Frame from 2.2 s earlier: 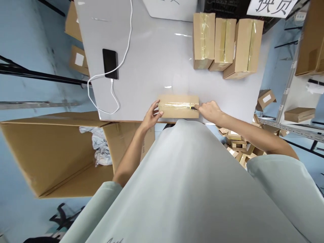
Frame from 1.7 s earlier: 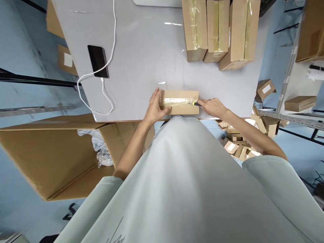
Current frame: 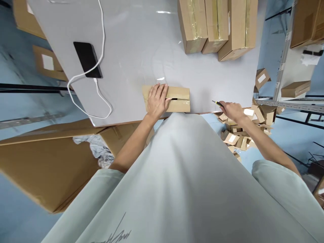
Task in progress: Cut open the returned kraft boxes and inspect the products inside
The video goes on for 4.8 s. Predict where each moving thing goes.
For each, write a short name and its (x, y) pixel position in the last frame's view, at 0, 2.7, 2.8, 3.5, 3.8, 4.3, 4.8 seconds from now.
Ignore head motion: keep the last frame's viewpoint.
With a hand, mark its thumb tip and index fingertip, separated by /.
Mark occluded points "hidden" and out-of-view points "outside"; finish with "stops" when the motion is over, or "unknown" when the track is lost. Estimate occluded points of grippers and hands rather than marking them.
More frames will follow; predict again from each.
small taped kraft box: (167, 99) (170, 94) stops
yellow and black utility knife: (221, 104) (204, 81) (207, 95) (202, 99) (201, 99) stops
left hand: (173, 98)/(168, 85) (179, 97)/(176, 88) (180, 97)/(181, 80) (177, 95)/(181, 84) (180, 96)/(179, 86) (179, 96)/(176, 83) (178, 95)/(175, 86)
right hand: (221, 107)/(220, 104) (204, 85)/(200, 86) (205, 95)/(202, 95) (198, 101)/(196, 98) (197, 101)/(194, 98) stops

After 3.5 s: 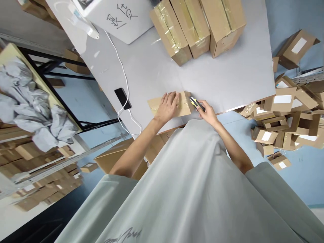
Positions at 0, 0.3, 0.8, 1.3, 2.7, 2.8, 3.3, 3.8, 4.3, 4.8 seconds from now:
yellow and black utility knife: (197, 104) (198, 105) (199, 105) (200, 104) (200, 109) (196, 107) (191, 108) (204, 110) (199, 101) (173, 116)
left hand: (177, 105)/(179, 94) (179, 105)/(178, 96) (178, 106)/(174, 94) (177, 105)/(176, 97) (167, 92)/(166, 85) (168, 92)/(168, 87) (187, 116)/(183, 108) (179, 115)/(178, 113) (164, 122)/(166, 121) (156, 115)/(148, 105)
right hand: (195, 106)/(195, 103) (195, 107)/(194, 104) (194, 107)/(193, 103) (195, 107)/(193, 102) (200, 111)/(196, 105) (197, 108)/(194, 103) (196, 109)/(194, 103) (210, 108)/(211, 105) (210, 96)/(211, 89) (180, 107)/(182, 88)

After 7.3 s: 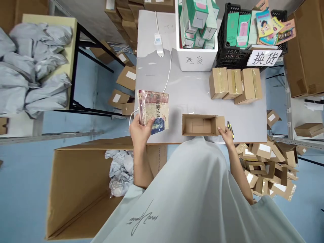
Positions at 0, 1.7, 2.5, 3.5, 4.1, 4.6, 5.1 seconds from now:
small taped kraft box: (201, 126) (262, 124) stops
cream book with blue car cover: (154, 111) (197, 122) (189, 123) (205, 125) (204, 124) (211, 127) (210, 126)
purple book in clear wrap: (141, 108) (180, 121) stops
clear plastic wrapper: (154, 111) (197, 122) (189, 123) (204, 125) (204, 124) (211, 127) (209, 126)
left hand: (153, 119)/(148, 116) (218, 121)/(221, 122) (187, 130)/(184, 128) (198, 126)/(194, 125) (197, 127)/(195, 127) (203, 128)/(201, 128) (198, 128)/(198, 128)
right hand: (217, 127)/(219, 127) (277, 139)/(283, 138) (192, 127)/(195, 127) (213, 124)/(215, 125) (216, 120)/(215, 120) (214, 128)/(213, 128) (216, 128)/(215, 127)

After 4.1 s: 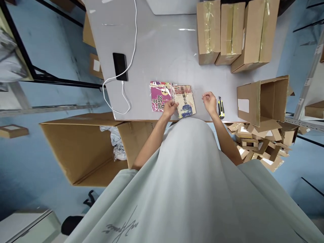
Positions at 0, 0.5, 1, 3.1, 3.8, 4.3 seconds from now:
cream book with blue car cover: (184, 101) (195, 105) (195, 104) (195, 102) (198, 99) (198, 98)
clear plastic wrapper: (184, 101) (195, 105) (193, 104) (194, 102) (198, 99) (198, 98)
left hand: (179, 104)/(177, 104) (188, 105)/(186, 105) (183, 105)/(182, 105) (188, 109)/(186, 111) (196, 110)/(195, 106) (190, 106)/(192, 107)
right hand: (202, 95)/(202, 96) (202, 106)/(201, 106) (204, 106)/(204, 105) (186, 105)/(188, 107) (195, 95)/(200, 101) (196, 93)/(197, 94)

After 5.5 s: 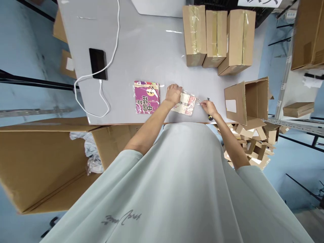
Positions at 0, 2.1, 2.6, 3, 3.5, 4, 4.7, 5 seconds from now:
cream book with blue car cover: (183, 103) (182, 103) (180, 103) (176, 107) (164, 108) (157, 110) (187, 107) (186, 105)
clear plastic wrapper: (184, 103) (184, 102) (181, 103) (177, 106) (165, 107) (157, 109) (117, 105) (158, 96)
left hand: (183, 96)/(184, 91) (184, 110)/(185, 109) (183, 111)/(182, 109) unknown
right hand: (202, 105)/(199, 106) (192, 111)/(192, 110) (187, 107)/(191, 108) (187, 108)/(188, 109) (174, 109)/(180, 110) (167, 112)/(173, 111) (190, 102)/(196, 102) (171, 103)/(176, 92)

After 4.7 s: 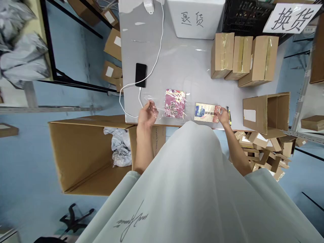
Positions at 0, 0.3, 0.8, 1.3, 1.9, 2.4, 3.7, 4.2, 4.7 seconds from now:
cream book with blue car cover: (208, 113) (208, 111) (208, 111) (208, 111) (208, 111) (209, 114) (196, 107) (184, 109) (180, 106)
clear plastic wrapper: (156, 108) (189, 103) (243, 121) (273, 125) (264, 114) (264, 114) hidden hidden hidden
left hand: (150, 101)/(149, 101) (177, 91)/(179, 92) (239, 120)/(247, 115) (270, 122)/(272, 123) (212, 105)/(211, 100) (203, 114)/(202, 107) (187, 101)/(188, 98) unknown
right hand: (212, 109)/(216, 109) (201, 110)/(203, 100) (249, 116)/(251, 109) (276, 131)/(285, 123) (269, 119)/(271, 120) (207, 121)/(208, 123) (206, 110)/(202, 104) (181, 122)/(181, 113) (181, 122)/(181, 110)

